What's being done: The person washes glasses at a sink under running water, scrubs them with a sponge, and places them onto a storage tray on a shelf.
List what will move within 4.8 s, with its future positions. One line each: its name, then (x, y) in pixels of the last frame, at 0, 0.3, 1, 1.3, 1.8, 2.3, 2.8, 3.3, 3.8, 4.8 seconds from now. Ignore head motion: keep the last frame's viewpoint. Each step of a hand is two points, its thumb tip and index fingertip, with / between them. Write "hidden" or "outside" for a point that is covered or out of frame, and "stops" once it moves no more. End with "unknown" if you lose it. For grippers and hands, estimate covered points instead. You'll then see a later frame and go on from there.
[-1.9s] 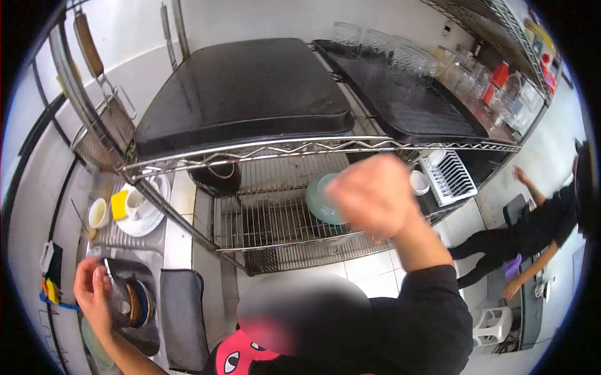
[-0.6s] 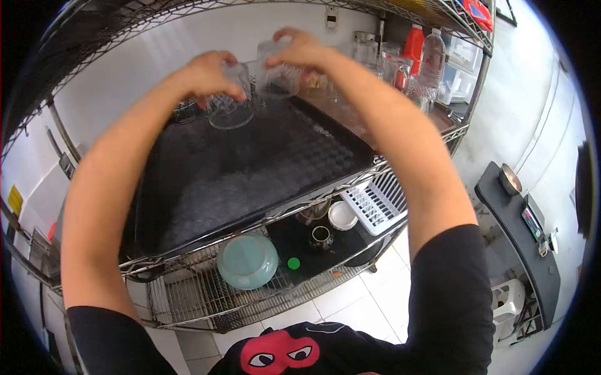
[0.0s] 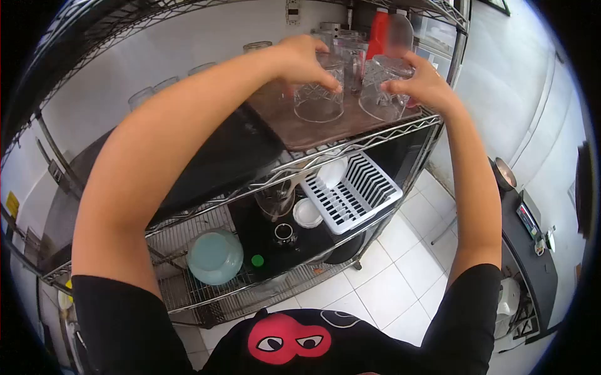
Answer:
patterned clear drinking glass: (318, 90) (334, 86) (336, 89) (313, 70) stops
patterned clear drinking glass: (385, 88) (380, 89) (375, 94) (378, 92) (336, 82) stops
patterned clear drinking glass: (167, 85) (167, 85) (167, 85) (167, 85) (167, 85) (168, 102) (258, 73) (296, 94) (281, 94) (281, 96)
patterned clear drinking glass: (202, 69) (202, 69) (202, 69) (202, 69) (202, 69) (202, 69) (202, 69) (202, 69) (202, 69) (204, 84)
left hand: (336, 90)/(322, 51) (356, 87)/(336, 54) (339, 88)/(340, 62) (336, 93)/(343, 62) (170, 97)/(169, 68) (167, 105)/(177, 79) (247, 72)/(260, 40) (306, 97)/(310, 65) (280, 96)/(299, 64) (210, 80)/(201, 59)
right hand: (386, 88)/(389, 57) (382, 89)/(380, 60) (378, 94)/(378, 66) (380, 94)/(378, 67) (339, 76)/(330, 55) (345, 115)/(342, 109) (348, 115)/(345, 111) (346, 115)/(345, 112) (348, 111)/(349, 106) (355, 105)/(355, 105)

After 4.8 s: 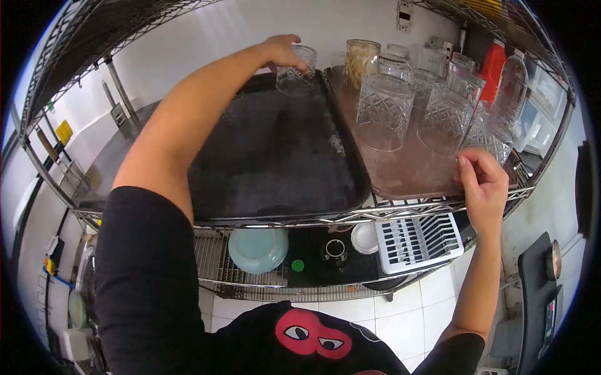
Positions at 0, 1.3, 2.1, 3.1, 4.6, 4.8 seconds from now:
patterned clear drinking glass: (296, 71) (438, 147) (428, 137) hidden hidden hidden
yellow and green sponge: hidden hidden hidden (66, 257) (90, 222) (94, 224)
left hand: (304, 69)/(297, 43) (445, 154)/(425, 101) (92, 172)/(87, 148) (92, 337)/(91, 336) (86, 319)/(85, 317) (86, 307)/(85, 306)
right hand: (464, 159)/(462, 159) (463, 168)/(469, 169) (464, 166)/(468, 180) (96, 286)/(94, 284) (94, 233)/(94, 224) (98, 232)/(100, 226)

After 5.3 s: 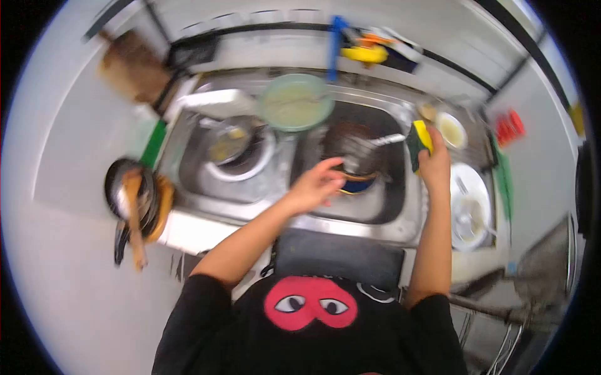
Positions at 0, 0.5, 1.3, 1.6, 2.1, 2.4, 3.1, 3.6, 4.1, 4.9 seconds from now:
yellow and green sponge: (420, 143) (125, 108) (129, 126) (189, 79) (364, 160) (387, 171) (416, 178) stops
clear glass mug: (427, 109) (427, 109) (427, 109) (427, 109) (427, 109) (430, 105) (394, 124) (347, 184) (328, 202) (332, 162)
black straw: (447, 101) (447, 101) (447, 101) (447, 101) (447, 101) (449, 100) (414, 109) (350, 152) (170, 178) (193, 267)
left hand: (340, 182)/(337, 162) (139, 112)/(118, 97) (122, 131)/(129, 115) (184, 98)/(197, 70) (368, 154)/(358, 155) (394, 167)/(388, 157) (385, 146)/(370, 113) (351, 155)/(353, 144) (176, 184)/(181, 178) (184, 274)/(175, 268)
right hand: (425, 154)/(428, 132) (311, 181)/(306, 160) (344, 187)/(342, 176) (354, 181)/(352, 172) (441, 117)/(444, 108) (437, 107)/(438, 101) (407, 130)/(412, 127) (360, 189)/(366, 185) (333, 193)/(343, 193) (345, 157)/(334, 159)

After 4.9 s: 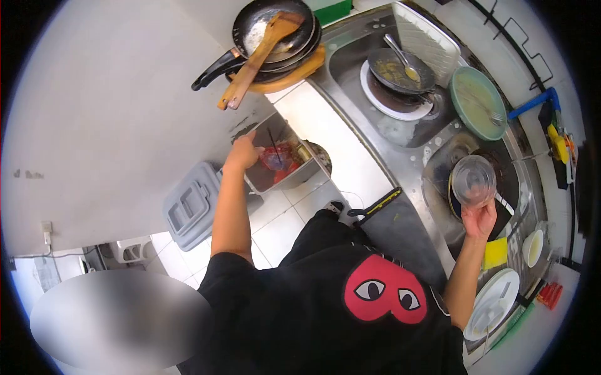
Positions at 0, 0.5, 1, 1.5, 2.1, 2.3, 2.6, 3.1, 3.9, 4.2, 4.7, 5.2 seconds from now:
yellow and green sponge: (495, 253) (495, 253) (495, 253) (495, 253) (495, 253) (495, 253) (495, 253) (495, 253) (528, 220) (512, 192) (501, 186) (501, 184)
clear glass mug: (473, 180) (511, 171) (517, 161) (505, 162) (522, 167) (508, 161) (517, 170) (506, 164) (492, 169) (497, 171) (496, 181) (497, 173)
left hand: (260, 146)/(255, 133) (453, 157)/(463, 148) (491, 159)/(491, 156) (512, 185)/(513, 145) (528, 151)/(524, 151) (514, 143)/(512, 151) (525, 151)/(525, 157) (513, 187)/(528, 158) (499, 150)/(493, 145) (507, 156)/(505, 157) (507, 164)/(507, 170) (510, 164)/(508, 159)
right hand: (492, 192)/(485, 184) (518, 176)/(523, 182) (522, 170)/(525, 174) (519, 186)/(512, 188) (536, 178)/(532, 178) (527, 169)/(527, 173) (530, 173)/(531, 176) (512, 186)/(506, 185) (525, 221)/(529, 221) (506, 197)/(512, 192) (497, 206)/(500, 193) (498, 191)/(504, 178)

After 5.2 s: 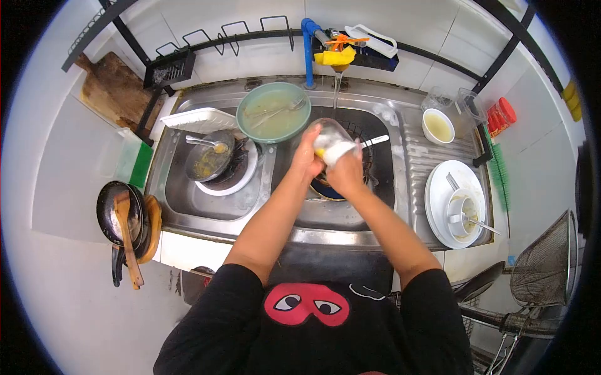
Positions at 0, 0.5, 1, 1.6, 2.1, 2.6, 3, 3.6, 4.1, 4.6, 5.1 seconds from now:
yellow and green sponge: (327, 151) (327, 140) (328, 142) (327, 155) (344, 127) (351, 132) (368, 144) (397, 146) (406, 151) (398, 151) (395, 147)
clear glass mug: (328, 141) (330, 133) (328, 135) (326, 155) (339, 169) (326, 144) (347, 139) (387, 107) (394, 101) stops
left hand: (320, 127)/(320, 123) (313, 119)/(319, 119) (317, 120)/(322, 121) (315, 135)/(324, 140) (325, 158)/(342, 156) (320, 142)/(315, 129) (356, 143)/(337, 114) (387, 123)/(380, 113) (397, 108)/(396, 95) (427, 103)/(433, 99) (427, 100)/(428, 97)
right hand: (332, 157)/(324, 144) (329, 156)/(326, 137) (325, 155)/(325, 135) (332, 168)/(328, 152) (342, 127)/(350, 118) (342, 141)/(345, 128) (372, 133)/(364, 127) (405, 145)/(404, 140) (405, 150)/(410, 145) (392, 149)/(401, 143) (387, 147)/(394, 143)

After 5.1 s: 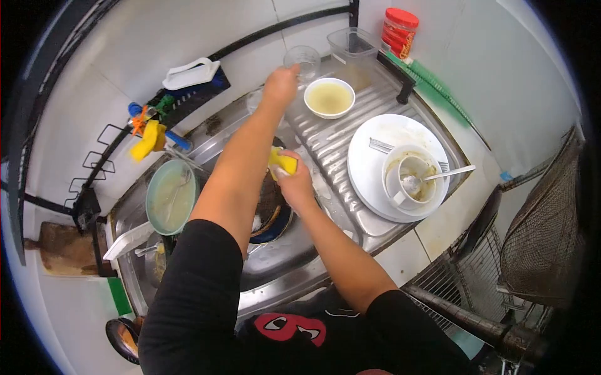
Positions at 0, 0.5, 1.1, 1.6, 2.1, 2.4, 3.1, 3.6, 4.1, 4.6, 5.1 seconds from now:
yellow and green sponge: (283, 162) (297, 153) (258, 194) (213, 209) (210, 189) (197, 207) (202, 217) (207, 252) (240, 191) (310, 138) (321, 146)
clear cut-pattern glass cup: (301, 65) (285, 102) (251, 220) (208, 219) (212, 207) (212, 208) (213, 222) (211, 223) (216, 206) (220, 172) (201, 169)
left hand: (295, 78)/(294, 74) (276, 121)/(271, 117) (219, 214)/(245, 202) (177, 219)/(187, 208) (188, 207)/(200, 196) (191, 202)/(199, 199) (185, 220)/(211, 211) (199, 227)/(209, 207) (213, 205)/(202, 199) (187, 177)/(212, 160) (168, 176)/(182, 165)
right hand: (275, 167)/(281, 156) (312, 145)/(303, 139) (263, 179)/(250, 185) (208, 205)/(202, 206) (209, 184)/(207, 184) (211, 226)/(205, 213) (205, 236)/(196, 220) (203, 253)/(183, 239) (231, 199)/(235, 187) (297, 155)/(294, 139) (212, 155)/(213, 148)

